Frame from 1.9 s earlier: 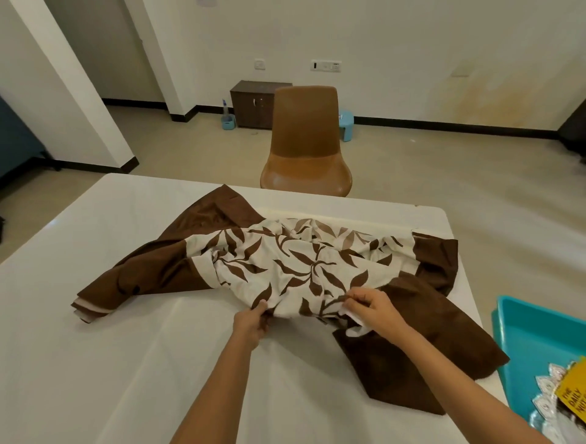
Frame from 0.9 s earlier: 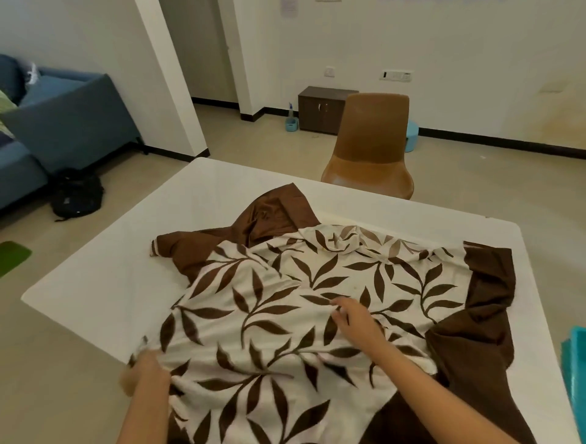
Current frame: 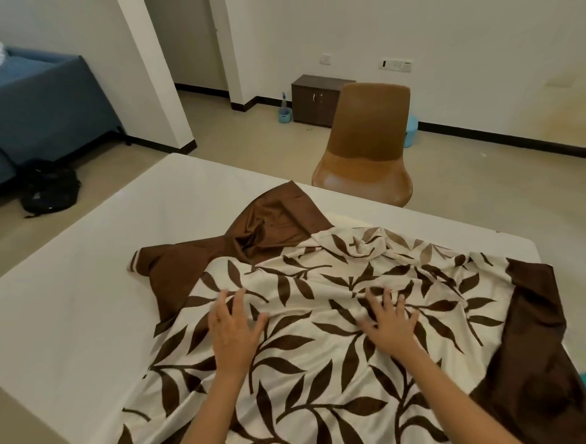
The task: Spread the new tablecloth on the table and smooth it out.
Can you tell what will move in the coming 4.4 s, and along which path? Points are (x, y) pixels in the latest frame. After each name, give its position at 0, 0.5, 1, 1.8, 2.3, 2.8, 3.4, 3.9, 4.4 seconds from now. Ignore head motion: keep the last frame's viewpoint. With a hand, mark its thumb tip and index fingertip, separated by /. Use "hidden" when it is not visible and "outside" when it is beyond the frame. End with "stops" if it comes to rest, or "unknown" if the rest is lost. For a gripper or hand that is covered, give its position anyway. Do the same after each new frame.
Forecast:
brown and white leaf-print tablecloth: (343, 325) (357, 311) (360, 315) (375, 307) (385, 312) (380, 319) (382, 322) (354, 325) (343, 306)
left hand: (265, 311)/(243, 294) (196, 305)/(183, 321) (177, 292)/(179, 301) (288, 294)/(284, 283) (239, 276)/(240, 283) (248, 272)/(261, 261) (253, 292)/(252, 292) (46, 284)/(40, 292) (298, 331)/(249, 311)
right hand: (358, 315)/(370, 287) (370, 293)/(387, 268) (348, 284)/(349, 291) (287, 275)/(290, 275) (339, 270)/(342, 276) (262, 309)/(272, 279) (266, 315)/(263, 285) (364, 296)/(371, 284) (308, 323)/(323, 333)

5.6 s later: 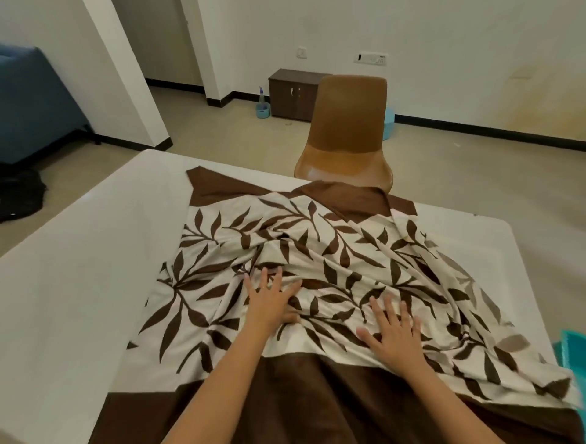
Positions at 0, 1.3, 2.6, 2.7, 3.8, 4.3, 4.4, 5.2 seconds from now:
brown and white leaf-print tablecloth: (334, 302) (322, 333) (313, 308) (311, 301) (316, 341) (292, 358) (284, 355) (221, 359)
left hand: (300, 315)/(300, 279) (186, 378)/(191, 377) (91, 415)/(80, 417) (153, 405)/(130, 371) outside/(19, 395) (50, 411)/(52, 380) (56, 395)/(61, 376) (42, 327)/(48, 330)
right hand: (359, 328)/(374, 299) outside/(251, 385) (349, 361)/(354, 325) (291, 362)/(294, 315) outside outside/(295, 411) outside/(301, 428) (169, 417)/(234, 383)

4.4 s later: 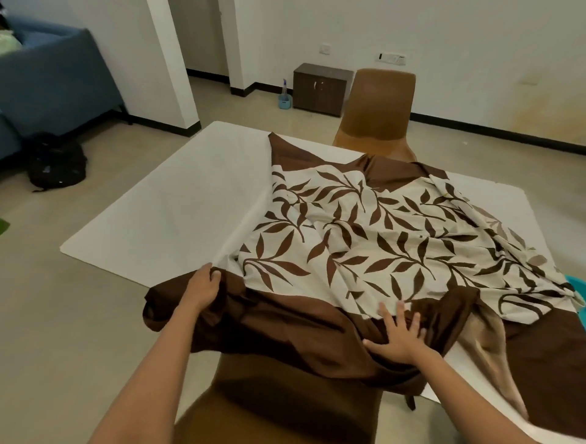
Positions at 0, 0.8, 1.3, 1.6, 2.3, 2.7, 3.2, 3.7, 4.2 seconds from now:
brown and white leaf-print tablecloth: (380, 247) (339, 247) (342, 240) (317, 242) (271, 228) (272, 227) (279, 229) (265, 218) (235, 194)
left hand: (217, 272)/(210, 265) (193, 232)/(193, 237) (194, 224)/(203, 251) (193, 218)/(200, 226) (171, 199)/(165, 191) (211, 198)/(224, 189) (187, 171)/(180, 166) (214, 179)/(218, 167) (181, 156)/(185, 146)
right hand: (363, 340)/(384, 304) (294, 291)/(334, 276) (247, 260)/(275, 240) (235, 265)/(278, 250) (210, 233)/(247, 216) (236, 222)/(250, 219) (251, 213)/(294, 211) (217, 202)/(257, 199) (177, 173)/(200, 182)

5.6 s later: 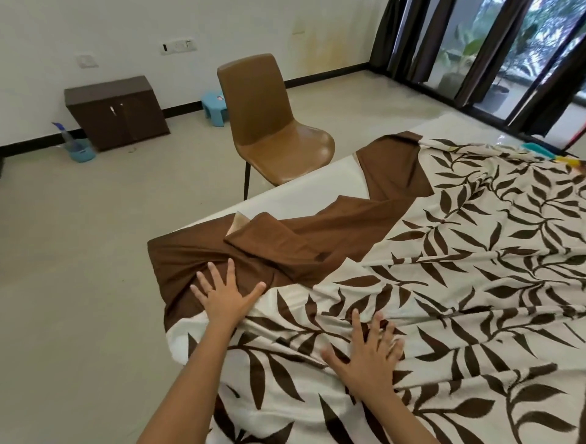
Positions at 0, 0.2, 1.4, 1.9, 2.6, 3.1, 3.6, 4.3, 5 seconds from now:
brown and white leaf-print tablecloth: (430, 293) (430, 293) (422, 242) (407, 232) (414, 240) (443, 268) (484, 276) (568, 273) (584, 227)
left hand: (263, 283)/(229, 261) (237, 266)/(204, 252) (346, 257)/(313, 243) (352, 231)/(323, 216) (352, 223)/(327, 208) (448, 339)/(405, 324) (482, 372)/(433, 361) outside/(572, 321) outside/(583, 260)
right hand: (324, 344)/(357, 310) (344, 304)/(354, 285) (403, 187)/(400, 185) (383, 180)/(385, 165) (406, 200)/(408, 180) (493, 335)/(486, 295) (567, 383)/(552, 339) outside outside

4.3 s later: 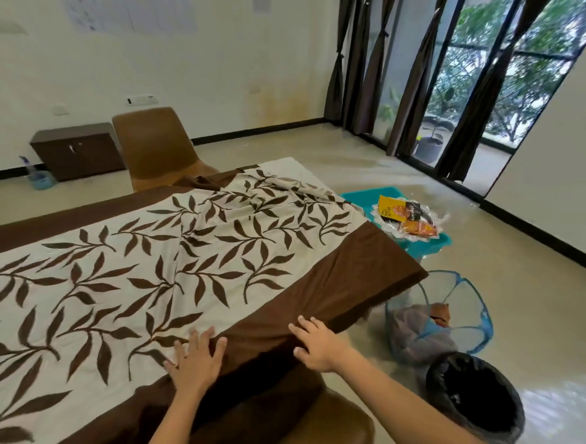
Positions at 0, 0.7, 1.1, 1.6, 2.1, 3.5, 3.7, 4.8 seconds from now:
brown and white leaf-print tablecloth: (160, 279) (239, 247) (240, 237) (242, 239) (225, 232) (219, 220) (212, 222) (224, 236)
left hand: (221, 337)/(209, 331) (303, 275)/(277, 282) (308, 262)/(281, 260) (291, 242)/(267, 239) (250, 216)/(227, 215) (187, 196)/(161, 207) (189, 197)/(168, 202) (233, 292)/(197, 312)
right hand: (294, 348)/(290, 324) (371, 280)/(372, 280) (372, 259)/(364, 241) (340, 222)/(332, 208) (302, 197)/(298, 187) (287, 183)/(289, 175) (289, 182)/(293, 175) (351, 246)/(345, 228)

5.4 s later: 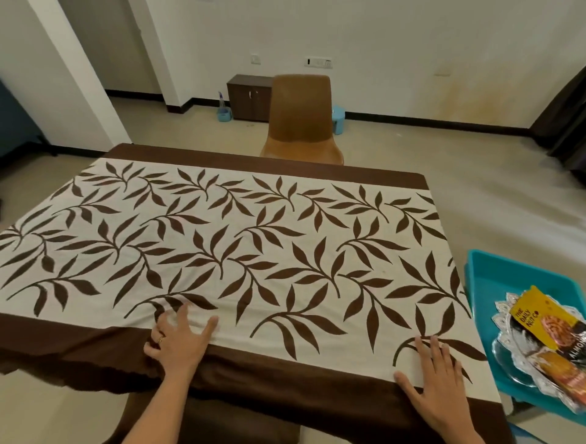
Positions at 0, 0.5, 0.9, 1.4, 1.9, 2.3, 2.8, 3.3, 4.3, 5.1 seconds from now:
brown and white leaf-print tablecloth: (238, 252) (209, 251) (193, 251) (189, 243) (194, 236) (197, 235) (200, 228) (171, 230) (181, 240) (199, 249)
left hand: (208, 313)/(181, 308) (92, 318)/(66, 299) (69, 300)/(47, 294) (86, 251)/(79, 235) (103, 215)/(95, 205) (114, 207)/(105, 194) (120, 198)/(113, 186) (69, 224)/(69, 216) (74, 279)/(65, 262) (131, 323)/(133, 292)
right hand: (395, 363)/(419, 330) (312, 336)/(341, 313) (276, 326)/(303, 301) (259, 293)/(287, 278) (254, 269)/(272, 253) (243, 242)/(255, 228) (242, 236)/(255, 224) (203, 261)/(235, 247) (222, 332)/(259, 308) (236, 344)/(262, 311)

